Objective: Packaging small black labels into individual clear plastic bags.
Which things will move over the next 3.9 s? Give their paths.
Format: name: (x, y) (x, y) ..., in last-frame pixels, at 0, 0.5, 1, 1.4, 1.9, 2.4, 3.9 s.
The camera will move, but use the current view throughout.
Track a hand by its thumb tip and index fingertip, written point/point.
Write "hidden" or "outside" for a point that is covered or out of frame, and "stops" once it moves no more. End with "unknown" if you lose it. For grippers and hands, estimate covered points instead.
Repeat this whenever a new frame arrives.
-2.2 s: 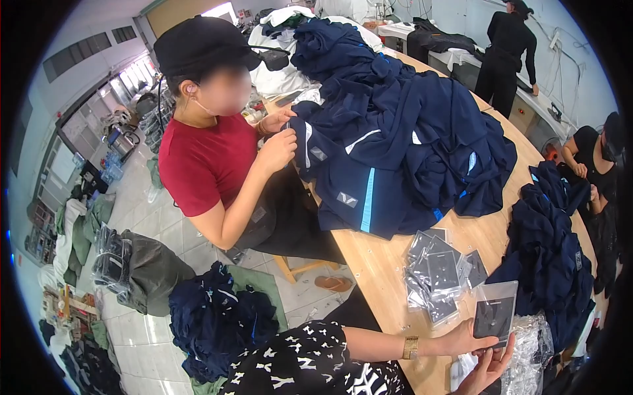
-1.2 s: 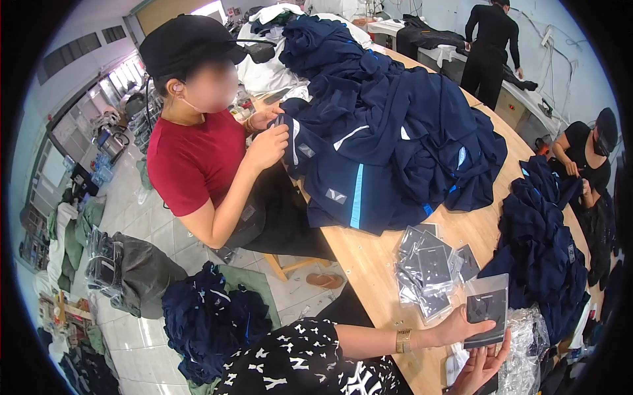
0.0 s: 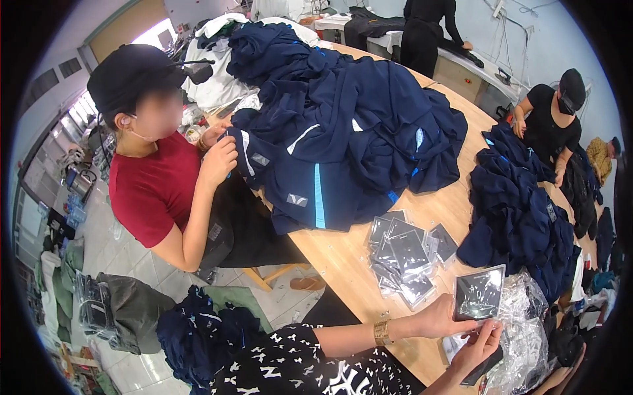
black label in clear plastic bag: (479, 295) (481, 300) (487, 294) (482, 295) (480, 292) hidden (499, 288)
left hand: (474, 326)/(475, 316) (471, 333)/(455, 332) (472, 327)/(457, 326) (474, 325)/(461, 327) (471, 318)/(455, 318) (436, 314)/(417, 306) (459, 317)/(449, 319)
right hand: (492, 322)/(485, 325) (499, 321)/(490, 327) (492, 316)/(473, 326) (500, 319)/(483, 329) (494, 314)/(482, 320) (449, 330)/(452, 326) (460, 320)/(454, 314)

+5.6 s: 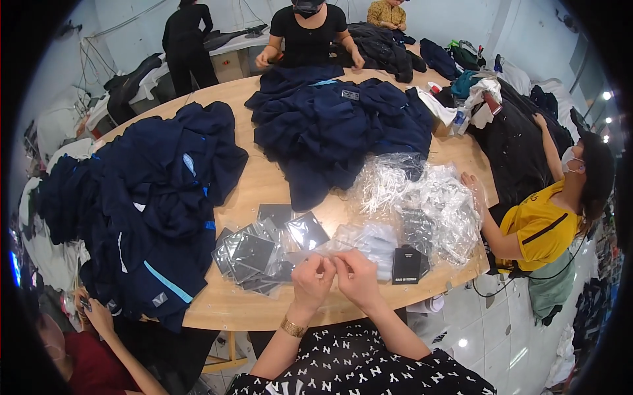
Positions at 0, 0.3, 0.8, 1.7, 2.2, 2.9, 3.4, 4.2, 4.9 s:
clear plastic bag: (318, 257) (314, 252) (318, 260) (324, 237) (312, 254) (300, 249) (298, 250) (312, 256) (323, 263)
stack of black labels: (405, 266) (405, 266) (405, 266) (405, 266) (405, 266) (405, 264) (406, 259) (349, 264) (331, 297)
left hand: (327, 259)/(323, 267) (330, 258)/(325, 265) (332, 262)/(326, 268) (331, 262)/(321, 267) (300, 251)/(303, 253) (291, 244)/(297, 249) (288, 247)/(295, 249) (305, 253)/(314, 254) (311, 257)/(317, 254)
right hand: (338, 260)/(336, 257) (337, 258)/(336, 256) (343, 258)/(341, 253) (345, 245)/(340, 232) (359, 263)/(356, 253) (395, 281)/(419, 251) (398, 275)/(422, 248) (354, 281)/(370, 253) (345, 268)/(352, 259)

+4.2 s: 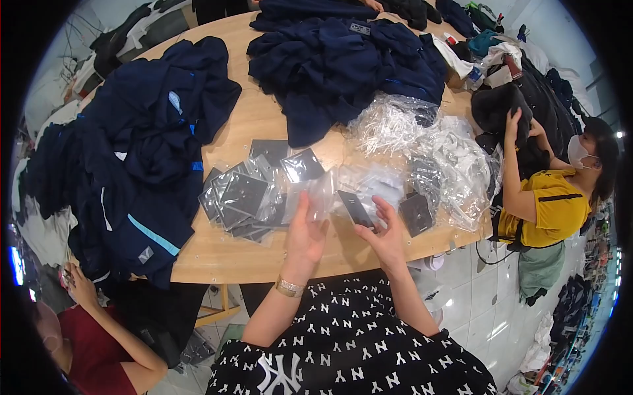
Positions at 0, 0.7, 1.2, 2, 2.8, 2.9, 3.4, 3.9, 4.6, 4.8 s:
clear plastic bag: (310, 198) (322, 207) (281, 192) (290, 194) (277, 184) (275, 183) (276, 169) (282, 165) (278, 163) (276, 160)
stack of black labels: (356, 209) (333, 248) (340, 247) stops
black label: hidden hidden (357, 216) (352, 200) (337, 208) (335, 209) (318, 216) (317, 217) (317, 211) (317, 210)
left hand: (302, 194)/(313, 196) (309, 199)/(315, 196) (270, 191)/(279, 192) (300, 198)/(307, 196) (291, 193)/(293, 188) (289, 191)/(292, 184) (289, 181)/(295, 178) (297, 176)/(306, 175) (303, 174)/(308, 171) (306, 172)/(309, 170)
right hand: (356, 229)/(374, 199) (346, 214)/(353, 204) (380, 198)/(377, 189) (362, 205)/(369, 196) (345, 219)/(362, 188) (343, 220)/(360, 184) (338, 219)/(335, 200) (338, 219)/(334, 200) (334, 214)/(330, 194) (336, 211)/(331, 191)

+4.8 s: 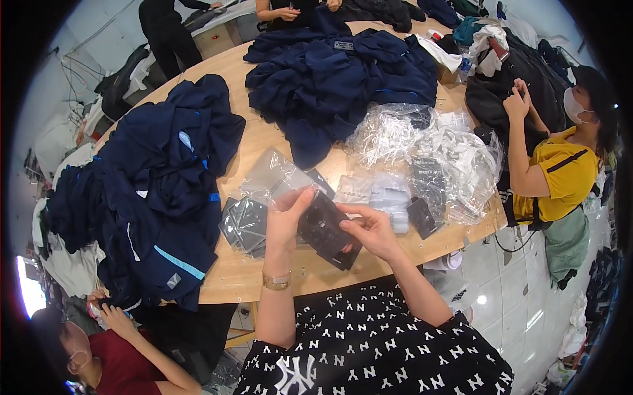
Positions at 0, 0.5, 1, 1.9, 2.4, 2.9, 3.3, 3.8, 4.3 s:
clear plastic bag: (281, 185) (295, 188) (308, 172) (292, 197) (297, 195) (298, 190) (300, 185) (296, 184) (312, 187)
black label: (324, 225) (337, 214) (353, 202) (340, 216) (343, 216) (334, 213) (333, 209) (333, 207) (336, 203)
left hand: (310, 192)/(313, 190) (313, 192)/(323, 187) (313, 192)/(334, 191) (312, 196)/(322, 189) (315, 197)/(324, 187) (313, 195)/(322, 188) (317, 193)/(321, 185) (308, 190)/(312, 182) (331, 194)/(334, 187)
right hand: (342, 224)/(336, 206) (348, 202)/(344, 189) (371, 189)/(359, 182) (353, 204)/(341, 180) (353, 206)/(339, 180) (341, 197)/(330, 181) (346, 195)/(333, 177) (332, 202)/(326, 187) (349, 193)/(339, 171)

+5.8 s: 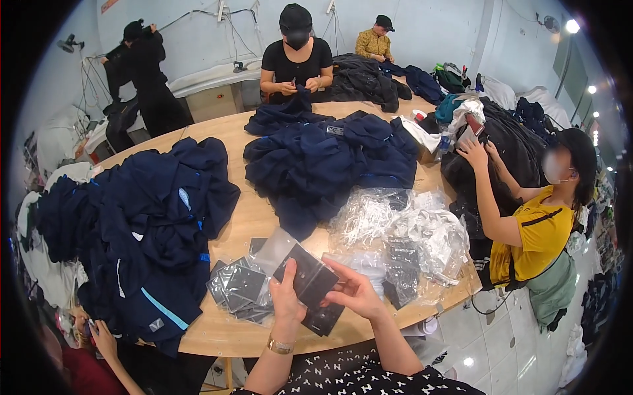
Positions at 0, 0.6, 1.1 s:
black label: (306, 276) (296, 267) (296, 264)
left hand: (293, 263)/(294, 260) (298, 269)/(300, 266) (308, 272)/(310, 266)
right hand: (328, 293)/(325, 262) (316, 286)/(319, 262) (320, 285)/(322, 257)

